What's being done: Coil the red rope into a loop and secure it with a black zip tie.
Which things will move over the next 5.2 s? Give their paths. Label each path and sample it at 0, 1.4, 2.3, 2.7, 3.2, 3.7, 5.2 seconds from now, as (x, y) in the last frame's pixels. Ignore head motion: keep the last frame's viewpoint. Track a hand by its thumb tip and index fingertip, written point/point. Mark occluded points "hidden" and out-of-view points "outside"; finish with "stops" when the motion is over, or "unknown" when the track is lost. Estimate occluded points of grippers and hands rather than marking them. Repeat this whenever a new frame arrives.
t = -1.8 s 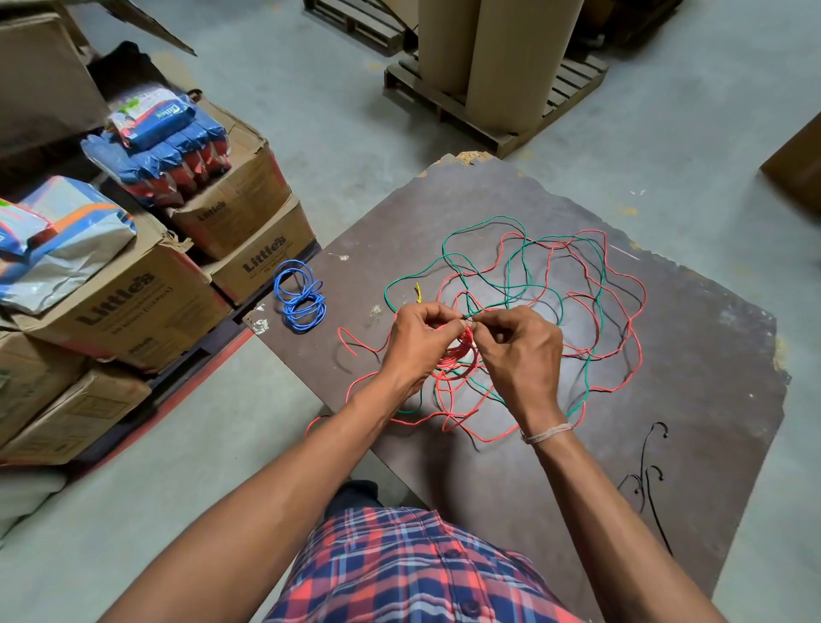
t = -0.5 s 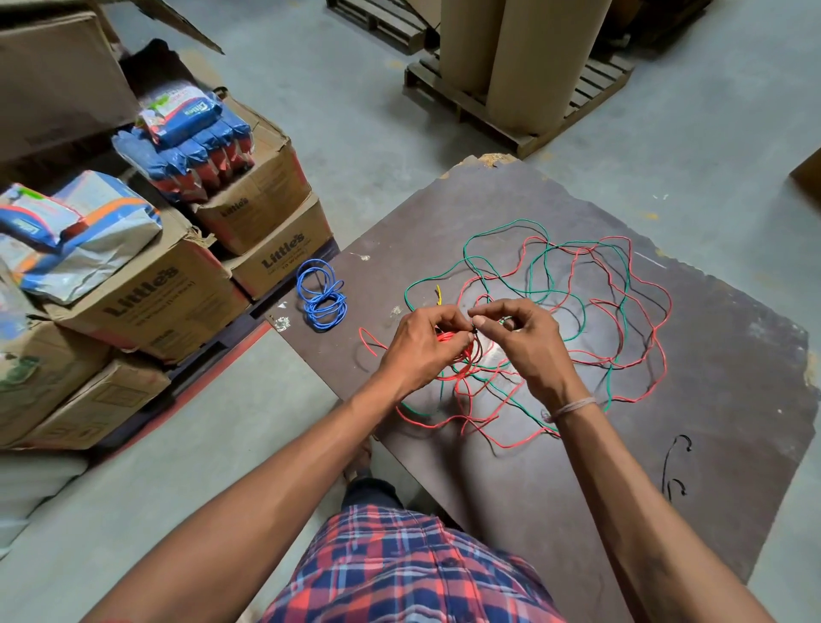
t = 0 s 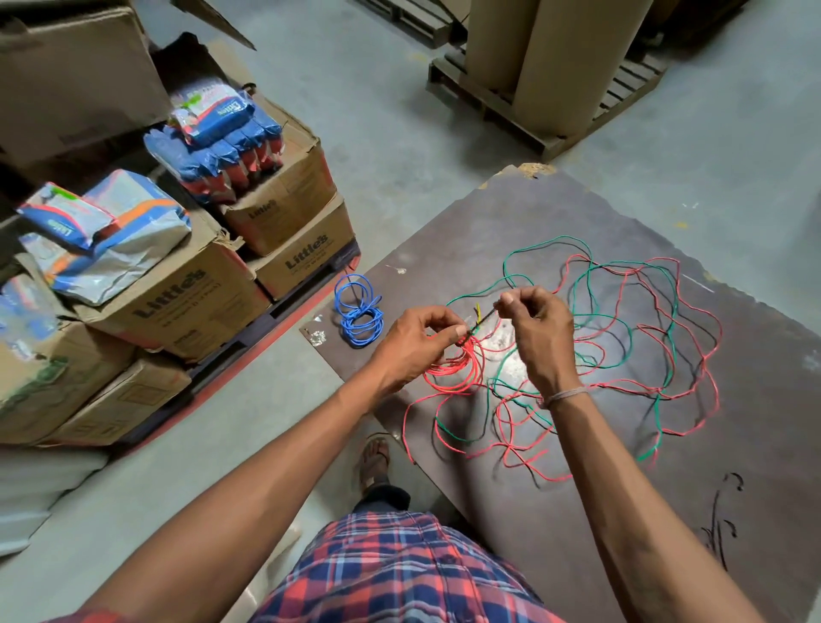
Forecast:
red rope coil: (453, 365) (399, 290) stops
long red rope: (590, 366) (590, 366) (565, 374) (533, 382) (546, 365) (539, 357) (494, 370)
black zip tie: (482, 320) (410, 261) (424, 268) stops
left hand: (462, 328)/(463, 330) (405, 276)/(402, 273) (424, 340)/(404, 351) (436, 327)/(440, 333) (487, 341)/(499, 358) (507, 320)/(517, 313) (509, 301)/(529, 322)
right hand: (506, 297)/(503, 304) (454, 309)/(459, 301) (469, 366)/(467, 356) (497, 355)/(502, 349) (565, 340)/(574, 358) (521, 428)/(511, 413) (518, 438)/(504, 431)

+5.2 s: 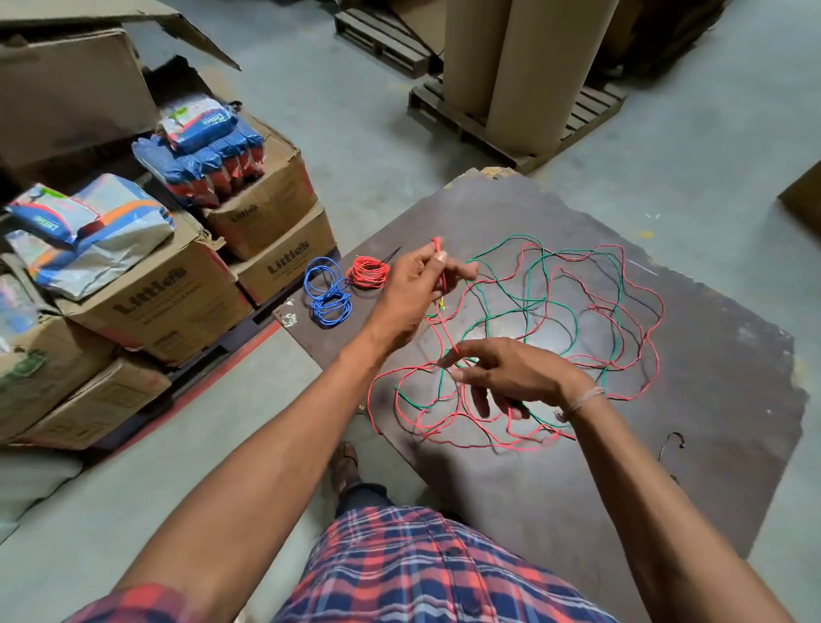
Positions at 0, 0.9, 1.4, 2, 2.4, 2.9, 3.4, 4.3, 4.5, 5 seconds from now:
long red rope: (455, 347) (480, 312) (431, 335) (460, 309) (443, 310) (455, 308) (465, 328) (418, 273) (430, 282) (436, 290)
left hand: (446, 254)/(464, 273) (464, 301)/(494, 305) (420, 262)/(433, 275) (443, 313)/(467, 321) (436, 275)/(458, 276) (461, 300)/(461, 297) (450, 332)/(462, 346) (430, 272)/(429, 265) (443, 293)/(443, 269) (445, 305)/(450, 294)
right hand: (456, 374)/(445, 371) (500, 271)/(495, 287) (435, 378)/(434, 388) (517, 262)/(503, 274) (450, 340)/(447, 370) (482, 370)/(493, 371) (526, 298)/(533, 305) (456, 329)/(469, 331) (470, 310)/(463, 319) (490, 288)/(492, 305)

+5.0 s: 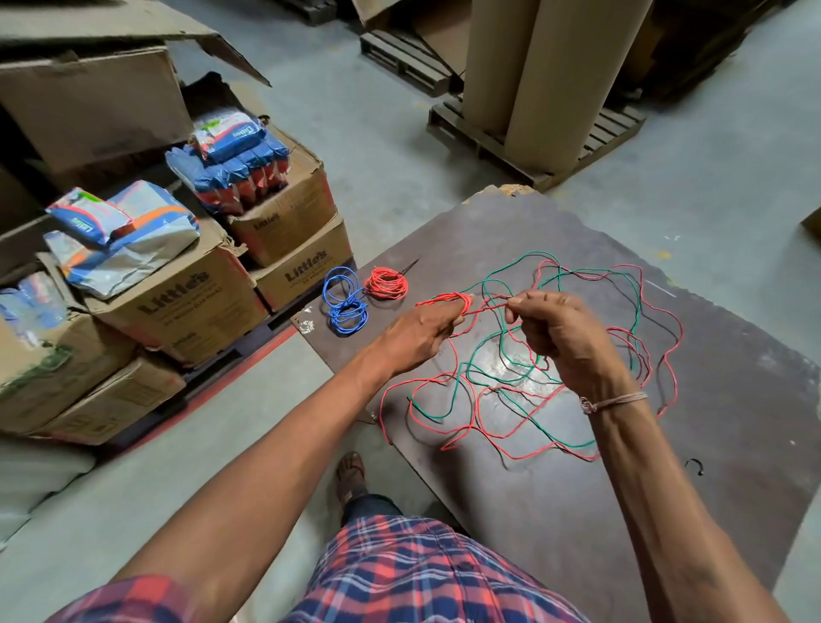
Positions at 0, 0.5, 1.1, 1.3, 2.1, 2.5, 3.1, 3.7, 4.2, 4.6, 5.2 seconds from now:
long red rope: (455, 303) (474, 313) (458, 276) (460, 271) (466, 292) (446, 281) (458, 321) (438, 297) (444, 323) (415, 314) (435, 322)
left hand: (463, 318)/(468, 308) (468, 315)/(487, 325) (459, 250)/(484, 268) (471, 276)/(468, 297) (462, 287)/(493, 294) (449, 264)/(464, 275) (456, 315)/(469, 335) (435, 279)/(459, 286) (454, 330)/(430, 354) (423, 318)/(412, 333) (426, 300)/(453, 322)
right hand: (510, 303)/(511, 320) (523, 273)/(516, 289) (461, 373)/(475, 381) (493, 371)/(505, 375) (493, 308)/(485, 335) (462, 389)/(464, 374) (542, 271)/(519, 269) (438, 357)/(441, 393) (485, 343)/(492, 349) (490, 351)/(483, 341) (500, 341)/(494, 353)

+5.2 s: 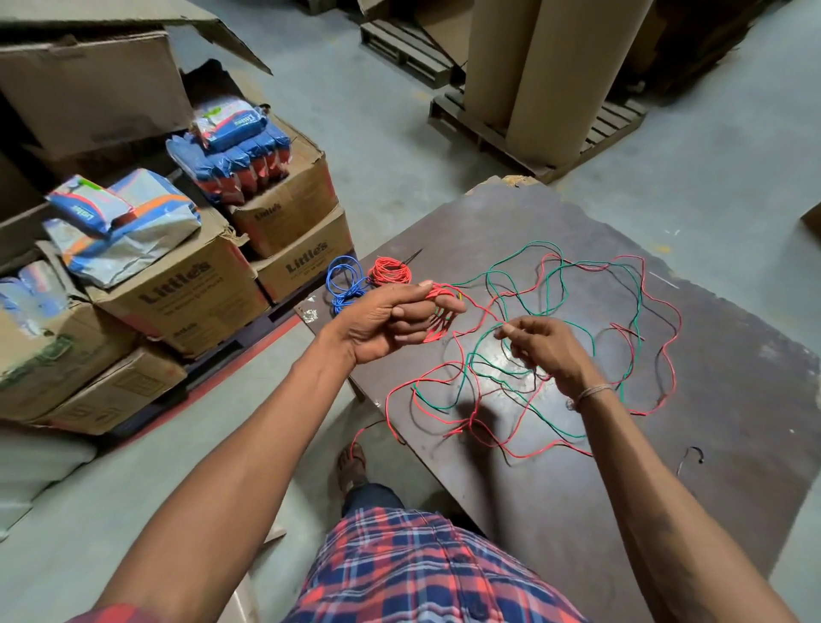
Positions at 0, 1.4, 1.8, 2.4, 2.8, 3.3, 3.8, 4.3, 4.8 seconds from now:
long red rope: (441, 308) (482, 334) (494, 327) (442, 263) (468, 321) (446, 273) (415, 268) (427, 284) (460, 289)
left hand: (434, 285)/(461, 308) (486, 345)/(475, 351) (496, 326)/(519, 333) (456, 274)/(450, 290) (463, 306)/(477, 330) (426, 246)/(471, 252) (400, 243)/(424, 244) (465, 306)/(436, 302) (457, 281)/(486, 301)
right hand: (506, 328)/(499, 340) (547, 267)/(553, 281) (514, 285)/(516, 293) (475, 353)/(483, 358) (513, 281)/(518, 284) (457, 324)/(480, 332) (465, 368)/(487, 355) (502, 315)/(518, 317) (501, 275)/(495, 289)

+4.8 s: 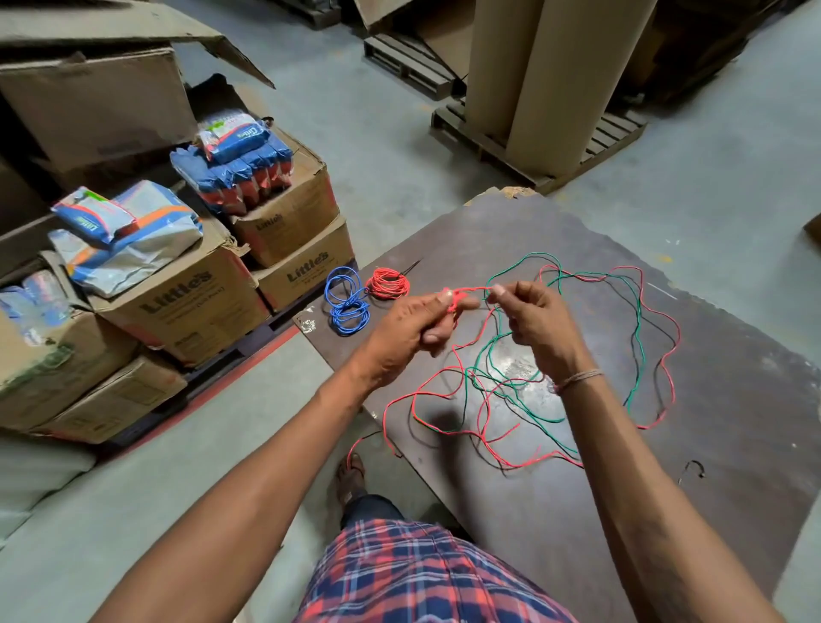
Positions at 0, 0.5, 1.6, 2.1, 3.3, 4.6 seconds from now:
long red rope: (454, 302) (419, 278) (418, 306) (426, 310) (426, 310) (431, 301)
left hand: (450, 294)/(480, 314) (419, 265)/(438, 281) (408, 286)/(434, 291) (440, 318)/(437, 341) (417, 289)/(436, 291) (414, 289)/(442, 280)
right hand: (495, 288)/(490, 302) (434, 377)/(420, 369) (437, 366)/(427, 352) (467, 352)/(463, 359) (446, 368)/(434, 354) (470, 313)/(472, 307)

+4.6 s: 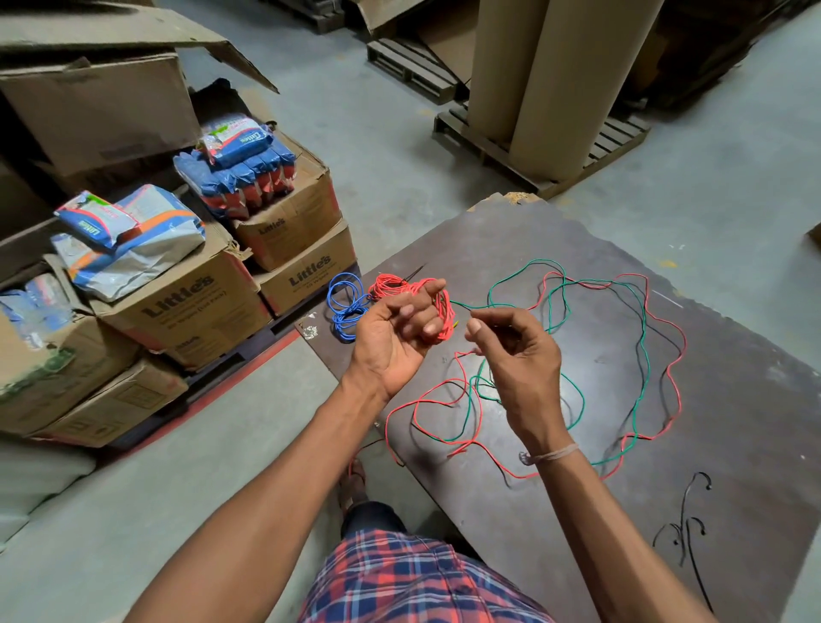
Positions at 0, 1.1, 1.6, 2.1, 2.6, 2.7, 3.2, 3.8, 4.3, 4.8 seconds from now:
long red rope: (435, 311) (489, 348) (509, 394) (527, 425) (523, 432) (521, 427) (510, 402) (501, 403) stops
black zip tie: (686, 491) (686, 491) (686, 491) (686, 491) (680, 472) (674, 457) (576, 390) (528, 410) (517, 407) (505, 398)
left hand: (418, 299)/(446, 290) (483, 311)/(466, 321) (505, 362)/(496, 373) (526, 399)/(517, 400) (523, 401)/(517, 407) (520, 397)/(515, 402) (502, 372)/(500, 380) (501, 371)/(496, 380) stops
right hand: (475, 324)/(477, 318) (497, 356)/(523, 331) (586, 436)/(589, 437) (689, 506)/(685, 501) (693, 492)/(686, 493) (678, 471)/(669, 468) (585, 409)/(585, 405) (535, 410)/(532, 411) (530, 410)/(525, 408) (522, 404)/(523, 407)

